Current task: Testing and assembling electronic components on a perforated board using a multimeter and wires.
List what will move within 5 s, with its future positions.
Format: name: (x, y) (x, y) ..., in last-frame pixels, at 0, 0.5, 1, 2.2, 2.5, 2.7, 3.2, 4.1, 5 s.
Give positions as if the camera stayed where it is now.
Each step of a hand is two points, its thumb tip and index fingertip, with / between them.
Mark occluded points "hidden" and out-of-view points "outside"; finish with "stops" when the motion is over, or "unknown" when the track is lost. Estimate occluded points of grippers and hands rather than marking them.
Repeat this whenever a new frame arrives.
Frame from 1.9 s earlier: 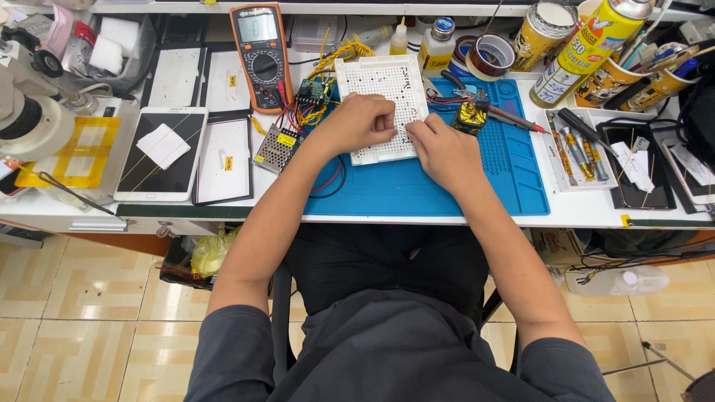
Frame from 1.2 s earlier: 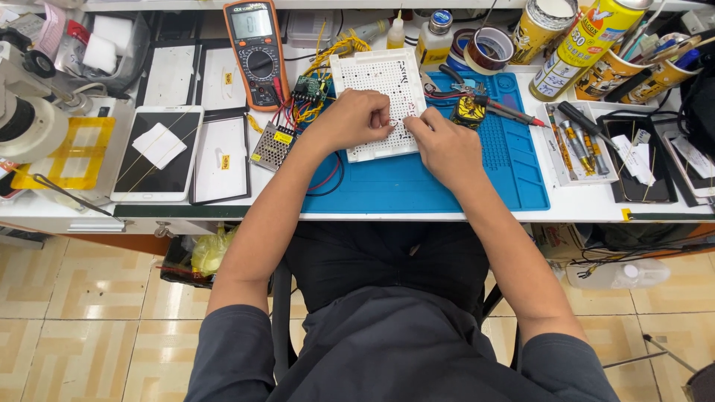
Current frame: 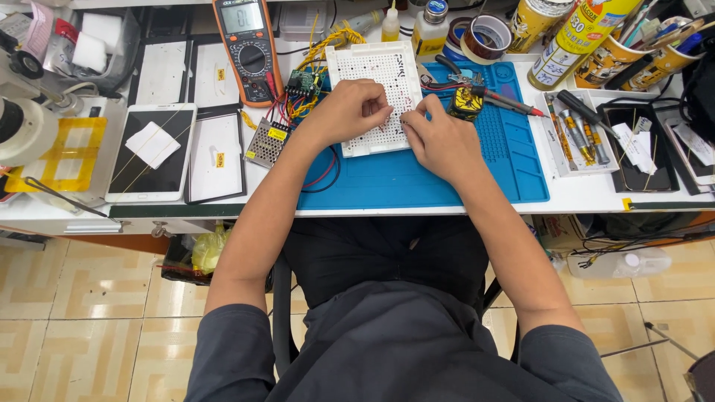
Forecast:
white perforated board with socket: (375, 98) (376, 98) (378, 98) (379, 98) (379, 98) (381, 97) (383, 62) (372, 84) (410, 89)
thin red wire: (393, 113) (386, 112) (387, 110) (408, 96) (412, 94) (416, 90) hidden hidden (396, 85)
slim metal tweezers: hidden hidden hidden (448, 86) (448, 86) (452, 86) (491, 93) (478, 100) (451, 116)
left hand: (386, 111)/(383, 114) (391, 98)/(384, 104) (374, 94)/(379, 81) (394, 157)/(390, 119) (380, 158)/(391, 120) (378, 156)/(393, 117) (361, 102)/(368, 71) (329, 69)/(328, 45) (391, 95)/(390, 82)
right hand: (409, 125)/(409, 124) (406, 127)/(408, 124) (410, 119)/(409, 113) (429, 103)/(423, 103) (433, 100)/(428, 101) (438, 98)/(432, 98) (488, 94)/(488, 79) (475, 96)/(474, 82) (432, 110)/(425, 85)

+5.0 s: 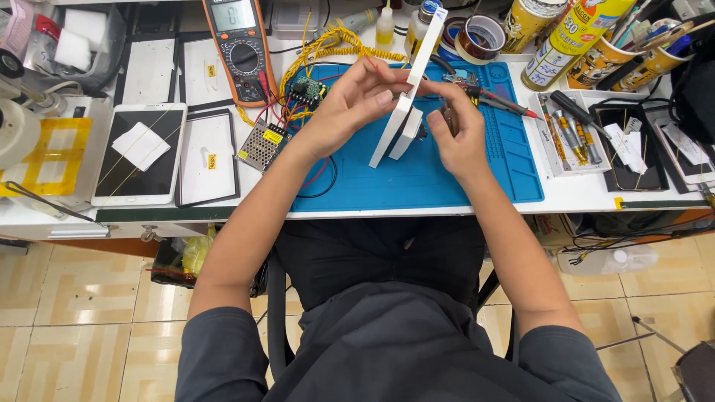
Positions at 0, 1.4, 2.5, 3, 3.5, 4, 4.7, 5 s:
white perforated board with socket: (408, 89) (395, 88) (388, 106) (376, 102) stops
thin red wire: (393, 85) (355, 64) (387, 83) (374, 73) (378, 73) (378, 73) (383, 80) (381, 79)
slim metal tweezers: (448, 116) (423, 125) hidden hidden hidden hidden hidden hidden
left hand: (389, 95)/(388, 82) (390, 83)/(382, 80) (361, 56)/(374, 60) (358, 42)/(367, 59) (355, 49)/(362, 56) (354, 47)/(362, 56) (362, 57)/(366, 63) (358, 54)/(363, 63)
right hand: (429, 111)/(422, 85) (403, 124)/(409, 79) (466, 100)/(453, 56) (416, 63)/(396, 46) (406, 79)/(394, 71) (406, 80)/(397, 74) (404, 83)/(397, 77) (402, 85)/(392, 80)

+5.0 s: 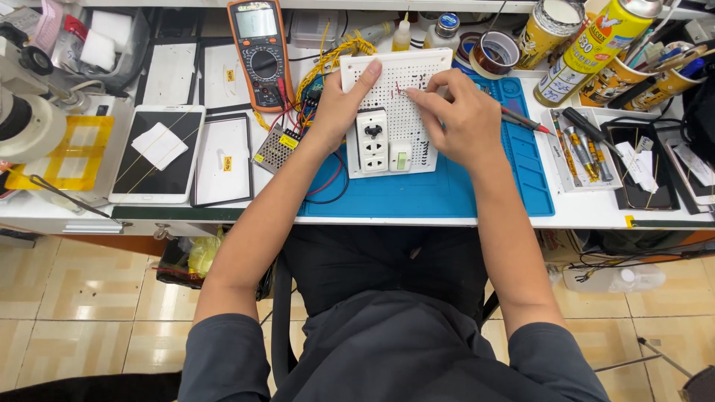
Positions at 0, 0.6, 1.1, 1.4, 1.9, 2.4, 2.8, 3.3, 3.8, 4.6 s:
white perforated board with socket: (394, 114) (400, 118) (397, 118) (396, 118) (396, 116) (394, 117) (393, 117) (394, 116) (396, 115) (372, 99)
thin red wire: (399, 90) (401, 96) (400, 93) (399, 94) (400, 90) (401, 88) (401, 93) (404, 85) (419, 78) (386, 99)
slim metal tweezers: hidden hidden hidden hidden hidden hidden hidden hidden (477, 104) (502, 78)
left hand: (377, 66)/(381, 74) (379, 70)/(383, 76) (378, 68)/(381, 77) (378, 68)/(380, 82) (377, 67)/(381, 80) (375, 66)/(379, 82) (375, 67)/(381, 83) (375, 66)/(381, 81) (370, 71)/(376, 79) (354, 59)/(343, 52)
right hand: (419, 98)/(410, 92) (419, 100)/(412, 93) (421, 102)/(411, 96) (418, 101)/(412, 95) (421, 99)/(413, 95) (422, 96)/(418, 88) (420, 105)/(414, 96) (424, 98)/(414, 91) (444, 85)/(433, 76) (520, 69)/(504, 52)

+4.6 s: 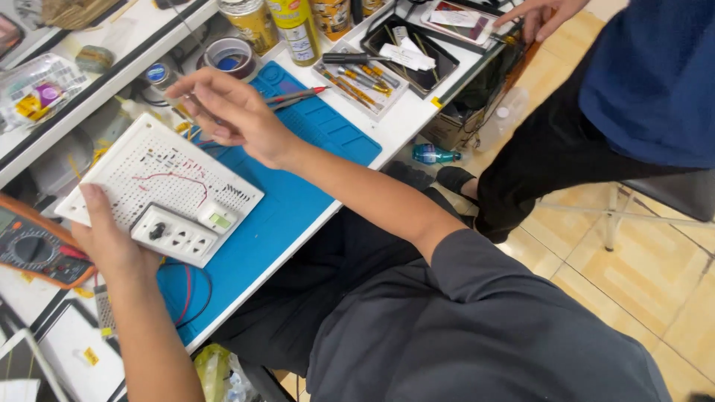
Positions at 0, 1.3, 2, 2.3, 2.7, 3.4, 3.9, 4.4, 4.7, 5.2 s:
white perforated board with socket: (160, 190) (137, 186) (63, 193) (92, 193) (121, 189) (135, 188) (131, 185) (120, 186) (119, 186) (124, 189)
thin red wire: (173, 179) (154, 195) (102, 211) (130, 216) (149, 216) (164, 206) (159, 205) (150, 187) (162, 168) (195, 91)
slim metal tweezers: (201, 112) (233, 145) hidden hidden hidden hidden hidden hidden hidden hidden
left hand: (96, 183)/(91, 179) (22, 232)/(71, 173) (25, 218)/(41, 199) (49, 208)/(54, 182) (76, 199)/(93, 177) (89, 194)/(108, 180) (81, 196)/(113, 178) (65, 199)/(102, 179) stops
right hand: (205, 94)/(177, 93) (181, 155)/(176, 139) (193, 172)/(168, 164) (175, 195)/(149, 173) (189, 186)/(155, 189) (193, 190)/(156, 197) (184, 179)/(154, 191) (175, 160)/(144, 162) (178, 132)/(149, 124) (202, 88)/(178, 69)

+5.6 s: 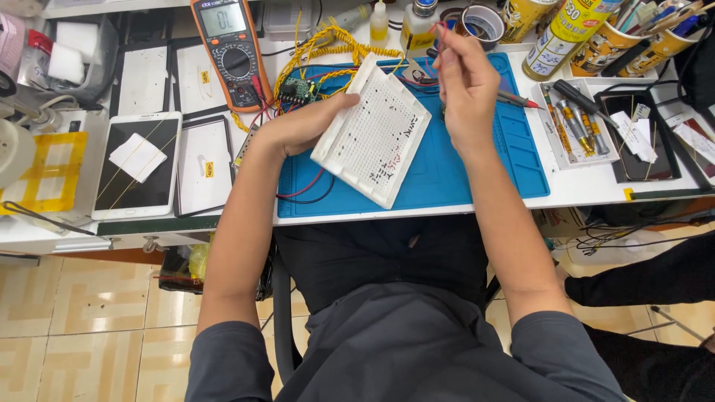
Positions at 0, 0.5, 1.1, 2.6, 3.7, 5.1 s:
thin red wire: (439, 50) (377, 83) (382, 80) (378, 85) (372, 91) (372, 121)
left hand: (353, 89)/(368, 105) (368, 86)/(365, 77) (375, 87)/(374, 84) (376, 94)/(377, 87) (364, 90)/(357, 90) (370, 87)/(371, 87)
right hand: (449, 51)/(442, 27) (401, 82)/(386, 62) (400, 80)/(395, 53) (392, 90)/(394, 91) (386, 100)/(389, 96) (393, 100)/(396, 89)

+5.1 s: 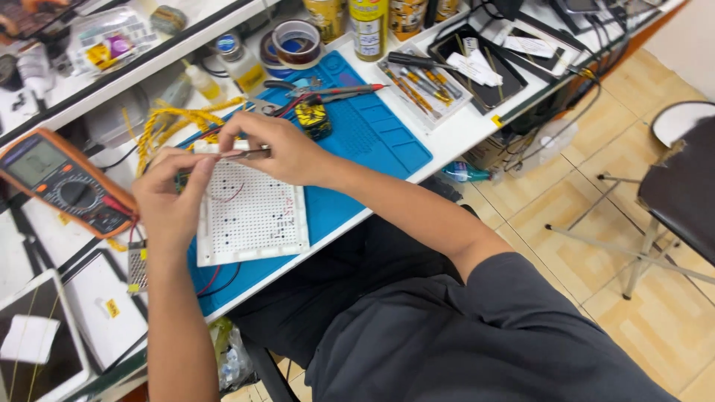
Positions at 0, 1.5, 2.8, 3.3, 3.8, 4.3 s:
thin red wire: (229, 184) (210, 153) (182, 135) (188, 137) (184, 144) (189, 141)
slim metal tweezers: (248, 153) (253, 150) (235, 96) (222, 110) (226, 119) (226, 115)
left hand: (211, 154)/(212, 154) (214, 156)/(210, 155) (168, 139)/(160, 144) (184, 149)/(177, 147) (175, 149)/(172, 147) (185, 150)/(178, 147)
right hand: (237, 157)/(227, 149) (234, 148)/(234, 147) (198, 108)/(207, 100) (188, 118)/(188, 108) (197, 134)/(189, 114) (199, 131)/(193, 114)

